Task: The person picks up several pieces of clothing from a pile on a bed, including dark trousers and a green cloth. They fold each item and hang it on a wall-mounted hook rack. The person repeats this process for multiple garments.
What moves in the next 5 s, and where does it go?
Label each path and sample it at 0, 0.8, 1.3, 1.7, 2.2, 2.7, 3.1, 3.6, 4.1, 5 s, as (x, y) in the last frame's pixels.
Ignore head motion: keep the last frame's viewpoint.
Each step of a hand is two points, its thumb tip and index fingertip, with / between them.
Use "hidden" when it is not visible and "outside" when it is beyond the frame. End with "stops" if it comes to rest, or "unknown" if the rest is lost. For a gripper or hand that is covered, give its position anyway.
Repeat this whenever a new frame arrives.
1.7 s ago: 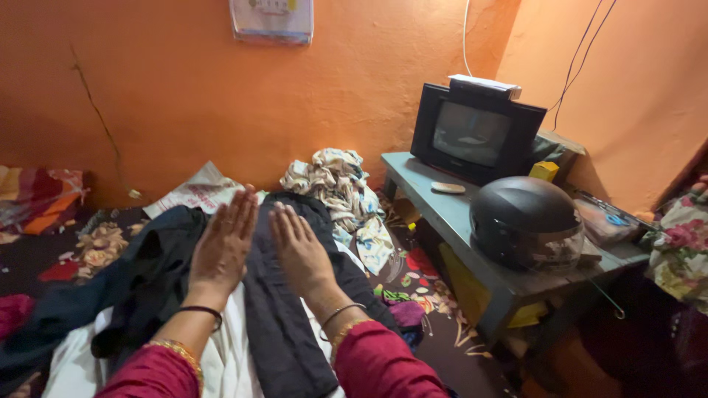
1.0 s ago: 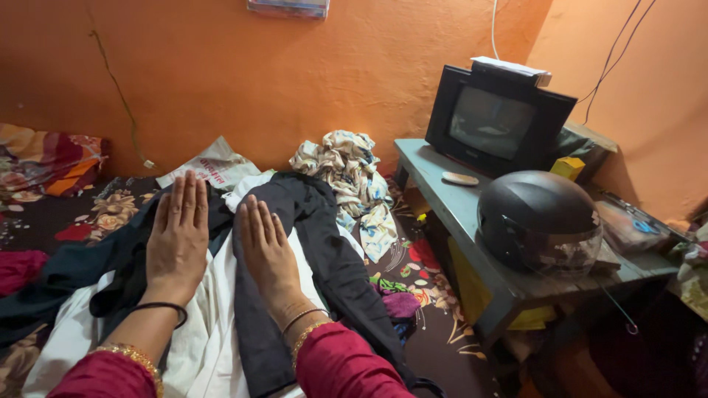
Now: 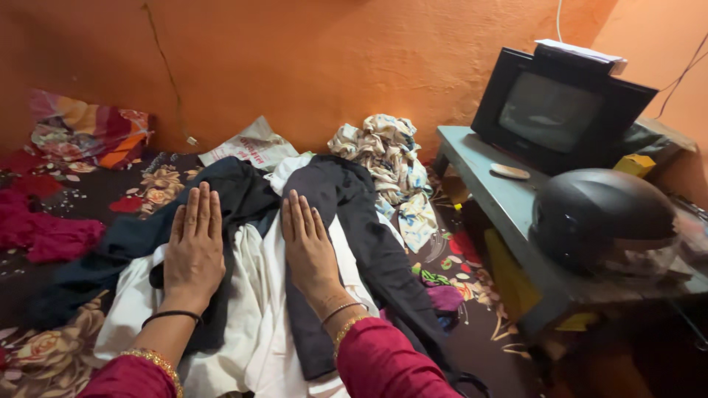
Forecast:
black trousers: (345, 243) (345, 243) (345, 243) (345, 243) (345, 243) (345, 243) (328, 214) (331, 223) (333, 226) (318, 252)
left hand: (213, 235)/(210, 191) (179, 244)/(177, 198) (188, 232)/(183, 187) (198, 203)/(200, 167) (235, 195)/(241, 162) (302, 210)/(298, 192) (298, 215)/(304, 212) (302, 204)/(316, 197) (328, 209)/(333, 201) (309, 212)/(300, 182)
right hand: (297, 243)/(288, 201) (263, 252)/(257, 211) (271, 244)/(265, 205) (284, 219)/(281, 186) (320, 209)/(316, 181) (338, 228)/(343, 200) (336, 230)/(335, 203) (332, 203)/(342, 210) (327, 218)/(333, 215) (322, 222)/(328, 216)

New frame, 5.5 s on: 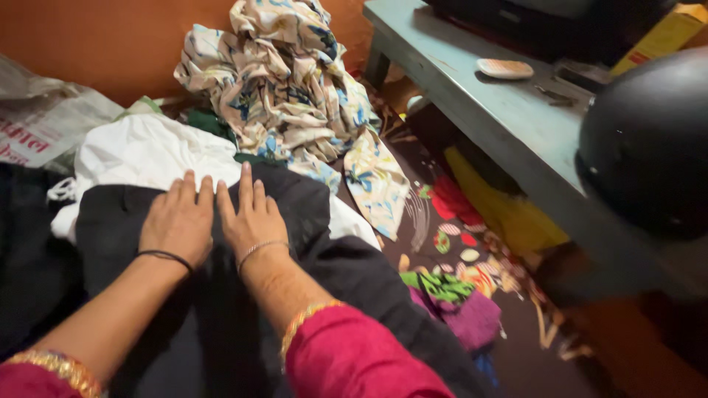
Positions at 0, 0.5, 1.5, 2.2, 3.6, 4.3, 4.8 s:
black trousers: (232, 293) (235, 276) (229, 284) (202, 287) outside hidden hidden
left hand: (202, 224)/(205, 178) (220, 216)/(203, 187) (199, 228)/(181, 204) (182, 162)/(187, 160) (83, 88)/(156, 135) unknown
right hand: (232, 213)/(220, 179) (245, 219)/(235, 189) (245, 234)/(237, 203) (184, 178)/(206, 179) (164, 13)/(164, 60) unknown

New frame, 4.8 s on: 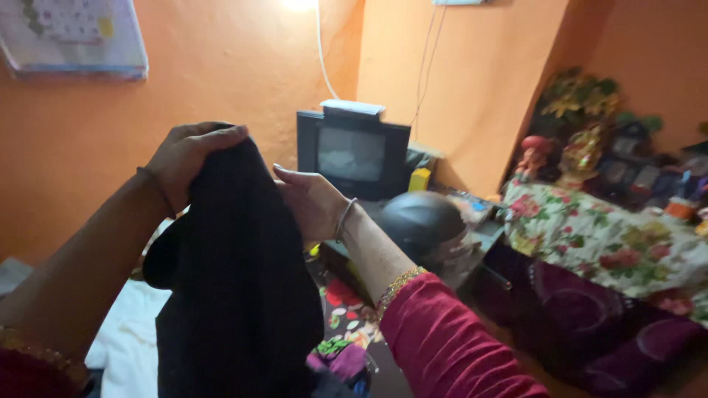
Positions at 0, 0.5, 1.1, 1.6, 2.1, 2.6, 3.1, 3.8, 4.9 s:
black trousers: (238, 282) (329, 290) (389, 331) (549, 318) outside outside outside outside hidden
left hand: (240, 128)/(248, 138) (283, 143)/(282, 143) (384, 209)/(384, 211) (563, 181)/(550, 195) outside outside outside outside unknown
right hand: (277, 166)/(251, 188) (332, 155)/(324, 160) (425, 215)/(421, 216) (644, 187)/(631, 185) outside outside unknown

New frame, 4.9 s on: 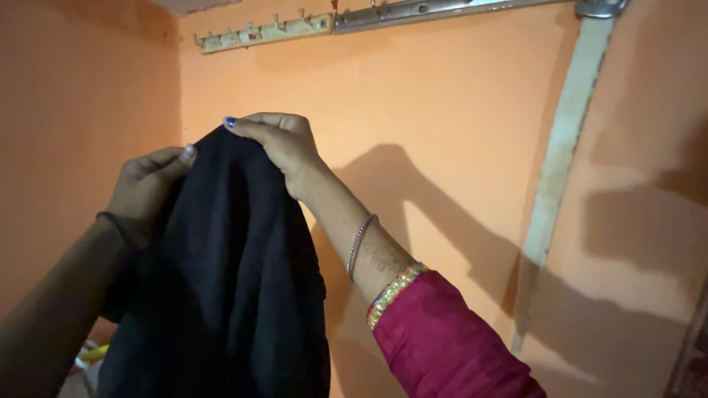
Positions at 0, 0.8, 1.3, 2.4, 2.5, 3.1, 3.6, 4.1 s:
black trousers: (223, 282) (244, 186) (260, 171) (284, 156) (282, 155) (251, 150) (238, 162) (256, 156)
left hand: (189, 154)/(203, 158) (214, 94)/(222, 100) (231, 58)/(234, 61) (262, 39)/(251, 41) (259, 42)/(249, 44) (212, 12)/(217, 5) (215, 20)/(221, 13) (249, 50)/(247, 28)
right hand: (230, 124)/(231, 130) (258, 56)/(258, 58) (266, 84)/(265, 90) (302, 57)/(302, 44) (299, 57)/(301, 44) (272, 16)/(269, 11) (256, 15)/(253, 13) (270, 38)/(272, 39)

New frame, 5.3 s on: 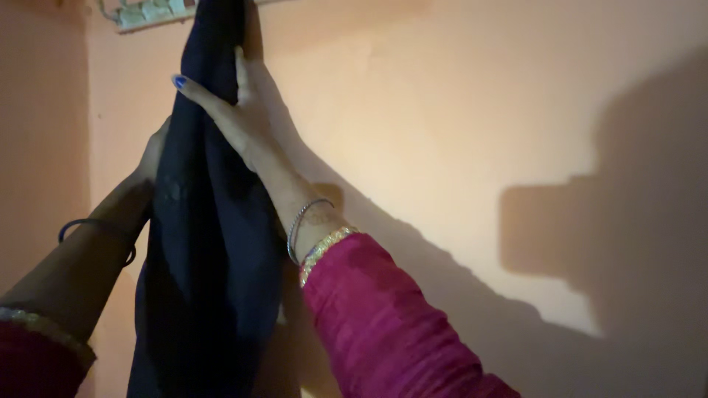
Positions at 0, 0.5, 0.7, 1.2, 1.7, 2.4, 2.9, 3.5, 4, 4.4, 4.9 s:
black trousers: (210, 232) (214, 255) (221, 260) (219, 283) (233, 299) (218, 305) (260, 321) (236, 357) stops
left hand: (181, 119)/(198, 111) (186, 158)/(195, 145) (198, 176)/(203, 158) (171, 217)/(212, 224) (193, 308)/(203, 310) (169, 371)/(161, 367) (165, 349)/(150, 324) (52, 229)/(23, 125) outside unknown
right hand: (184, 93)/(241, 55) (185, 127)/(235, 90) (195, 146)/(240, 112) (196, 227)/(250, 174) (235, 280)/(253, 247) (213, 366)/(221, 346) (235, 356)/(283, 299) (137, 243)/(107, 158) (44, 286)/outside unknown

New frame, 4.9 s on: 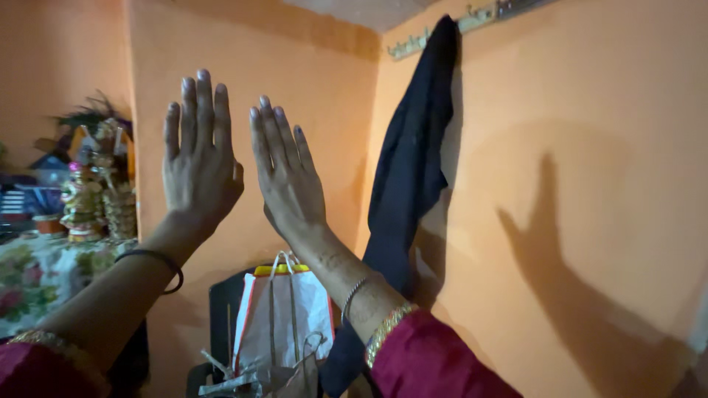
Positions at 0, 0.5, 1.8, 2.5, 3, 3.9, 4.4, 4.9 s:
left hand: (224, 158)/(215, 87) (121, 181)/(100, 99) unknown
right hand: (278, 167)/(258, 113) (208, 205)/(177, 139) outside unknown

